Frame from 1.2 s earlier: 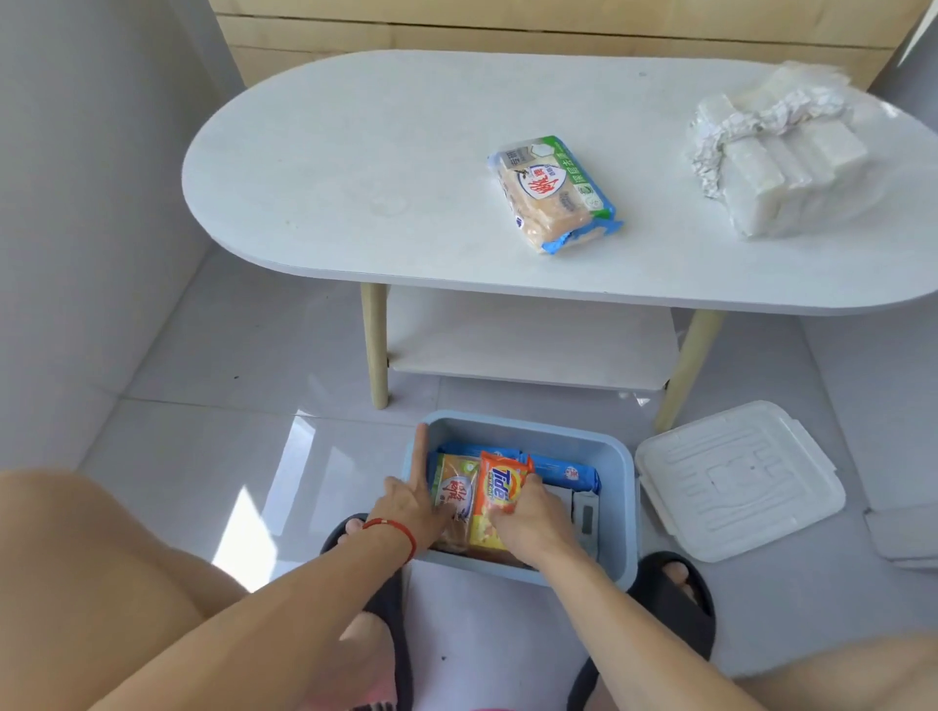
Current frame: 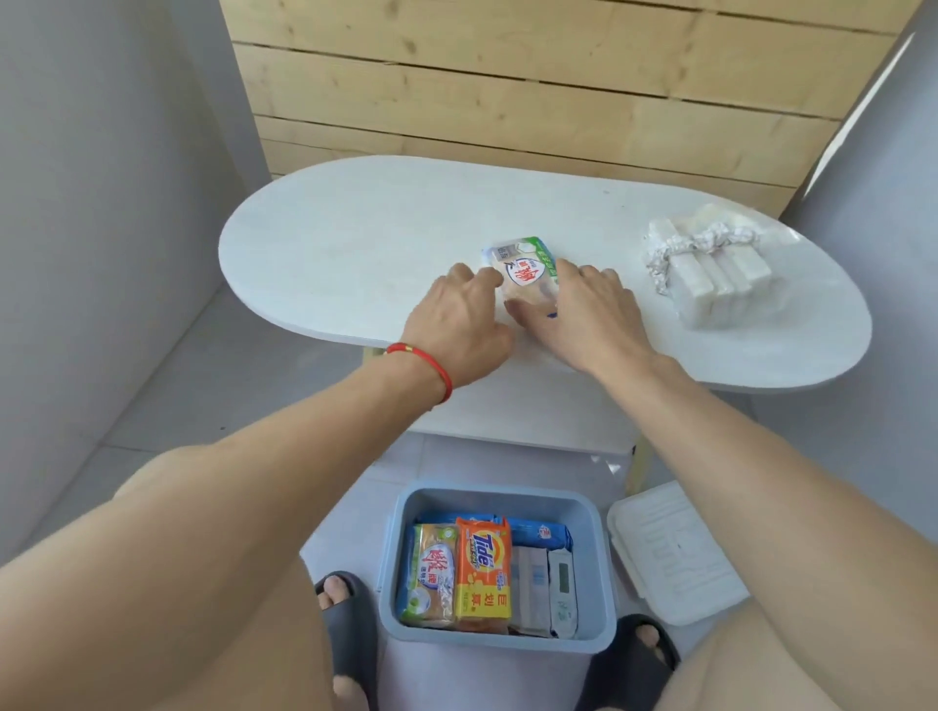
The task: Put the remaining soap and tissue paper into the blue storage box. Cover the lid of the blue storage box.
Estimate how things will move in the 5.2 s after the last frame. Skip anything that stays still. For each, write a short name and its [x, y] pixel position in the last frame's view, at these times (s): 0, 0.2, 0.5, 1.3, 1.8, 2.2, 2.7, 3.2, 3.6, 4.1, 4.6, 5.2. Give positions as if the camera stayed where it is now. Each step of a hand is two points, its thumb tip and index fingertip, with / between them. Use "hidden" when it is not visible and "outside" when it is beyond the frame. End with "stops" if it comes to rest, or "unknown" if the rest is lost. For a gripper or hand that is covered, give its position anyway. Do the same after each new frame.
tan soap bar in green and blue wrapper: [526, 273] [527, 297] [554, 409] [469, 511] [478, 507] stops
white tissue pack in clear plastic: [711, 268] [711, 268] [711, 268] [711, 268] [711, 268] [696, 250] [624, 384] [560, 555] [541, 553] [548, 565] stops
white plastic lid with handle: [682, 550] [682, 550] [682, 550] [682, 550] [682, 550] [682, 550] [682, 550] [682, 550] [682, 550] [682, 550] [700, 542] [720, 503]
left hand: [493, 324]/[493, 282] [486, 334]/[511, 268] [495, 413]/[517, 374] [454, 541]/[475, 505] [565, 388]/[586, 383] [530, 325]/[532, 295] [559, 385]/[564, 366] [419, 533]/[436, 511] [425, 520]/[428, 502] [434, 521]/[434, 533] [428, 532]/[404, 519] [507, 513]/[502, 484]
right hand: [514, 305]/[561, 289] [519, 334]/[538, 303] [559, 430]/[525, 365] [606, 460]/[584, 434] [675, 280]/[666, 250] [662, 261]/[753, 213] [600, 391]/[619, 363] [551, 554]/[587, 538] [512, 562]/[568, 530] [583, 576]/[610, 524] [641, 600]/[635, 577] [779, 512]/[774, 508]

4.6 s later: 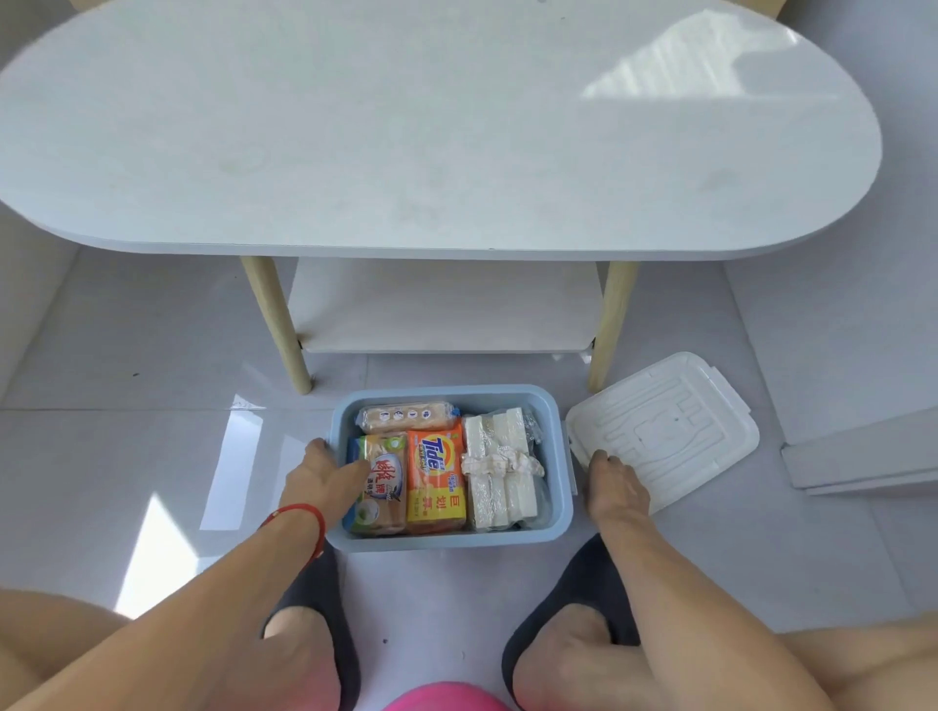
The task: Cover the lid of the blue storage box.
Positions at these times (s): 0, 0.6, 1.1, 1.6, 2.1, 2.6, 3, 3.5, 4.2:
white plastic lid with handle: [663, 431] [680, 399] [499, 392] [438, 474] [438, 467] [434, 467] [432, 471] [428, 471] [438, 414]
blue storage box: [448, 468] [448, 468] [448, 468] [448, 468] [448, 468] [448, 468] [448, 468] [441, 495] [450, 440]
left hand: [364, 461]/[339, 449] [436, 434]/[432, 403] [411, 418]/[396, 379] [350, 448]/[335, 418] [466, 510]/[475, 442] [467, 507]/[473, 440] [351, 455]/[314, 417] [342, 466]/[328, 470] [347, 401]/[344, 416]
right hand: [604, 492]/[598, 470] [745, 398]/[740, 393] [687, 342]/[666, 336] [582, 444]/[574, 478] [548, 463]/[539, 455] [566, 464]/[572, 452] [462, 494]/[490, 424] [449, 522]/[491, 426] [471, 487]/[494, 387]

